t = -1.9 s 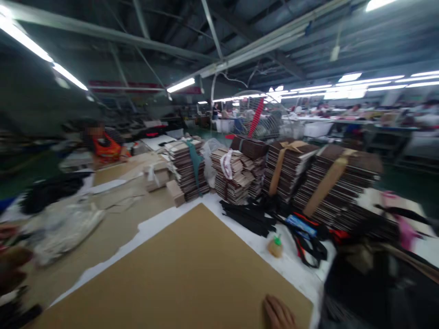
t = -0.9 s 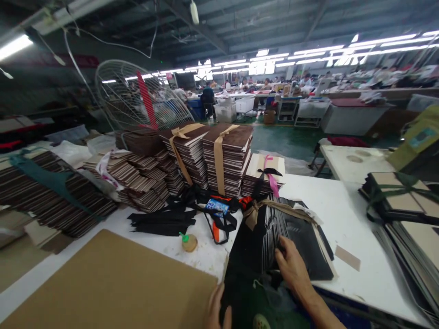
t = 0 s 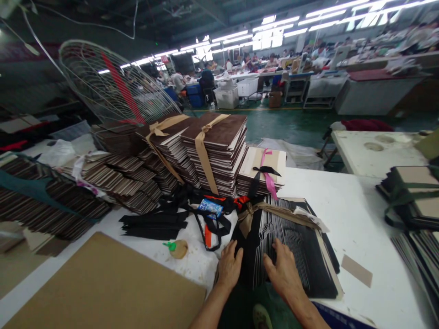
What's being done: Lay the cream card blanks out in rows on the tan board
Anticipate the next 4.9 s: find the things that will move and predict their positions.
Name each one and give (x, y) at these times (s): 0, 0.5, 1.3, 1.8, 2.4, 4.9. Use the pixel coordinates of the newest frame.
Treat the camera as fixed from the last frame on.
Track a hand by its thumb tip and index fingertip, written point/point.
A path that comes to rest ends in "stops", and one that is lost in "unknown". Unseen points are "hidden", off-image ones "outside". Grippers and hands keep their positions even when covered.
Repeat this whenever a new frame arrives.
right hand: (268, 254)/(272, 240) (263, 243)/(272, 235) (267, 233)/(268, 234) (268, 234)/(271, 230) (257, 235)/(270, 228) outside

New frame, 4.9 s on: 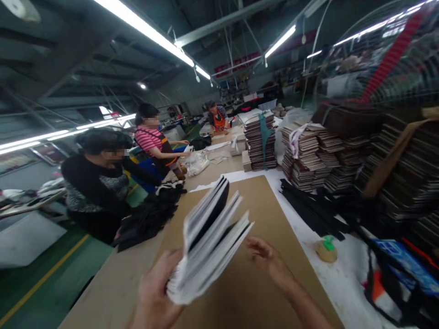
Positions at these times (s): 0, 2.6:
right hand: (251, 260)/(248, 247) (221, 261)/(223, 272)

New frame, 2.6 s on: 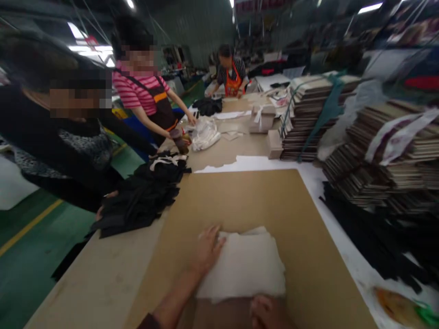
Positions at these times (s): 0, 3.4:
left hand: (224, 241)/(220, 230) (203, 272)/(198, 252)
right hand: (253, 299)/(253, 313) (284, 196)/(283, 196)

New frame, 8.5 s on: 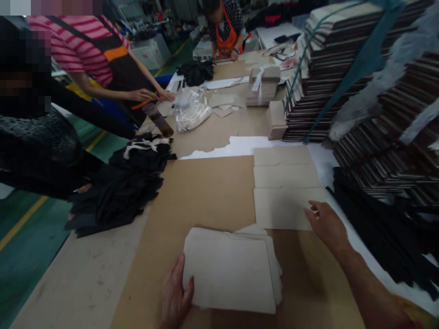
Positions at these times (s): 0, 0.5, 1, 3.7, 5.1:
stack of cream card blanks: (230, 271) (223, 275) (173, 296) (182, 284) hidden
left hand: (188, 277)/(182, 257) (189, 279)/(181, 259) (134, 304)/(126, 287) (139, 298)/(131, 280) unknown
right hand: (304, 211)/(305, 204) (256, 257)/(268, 250) (206, 280)/(221, 260) (316, 236)/(321, 229) (289, 292)/(282, 279)

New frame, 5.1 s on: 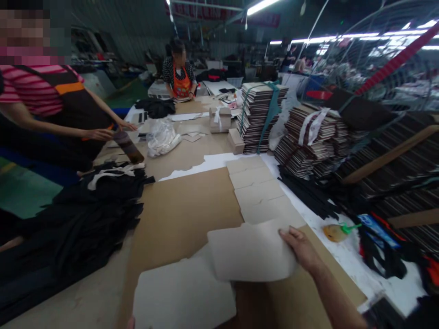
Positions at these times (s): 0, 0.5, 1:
cream card blank: (252, 251) (287, 248) hidden
right hand: (278, 232)/(273, 233) (303, 223)/(303, 224) unknown

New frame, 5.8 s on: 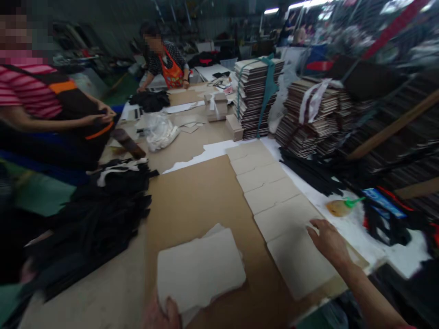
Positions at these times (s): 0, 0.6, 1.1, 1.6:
stack of cream card blanks: hidden (200, 276) (195, 286) (190, 299)
right hand: (305, 229)/(306, 224) (227, 254)/(232, 245) (217, 265)/(227, 253) (193, 252)/(187, 241)

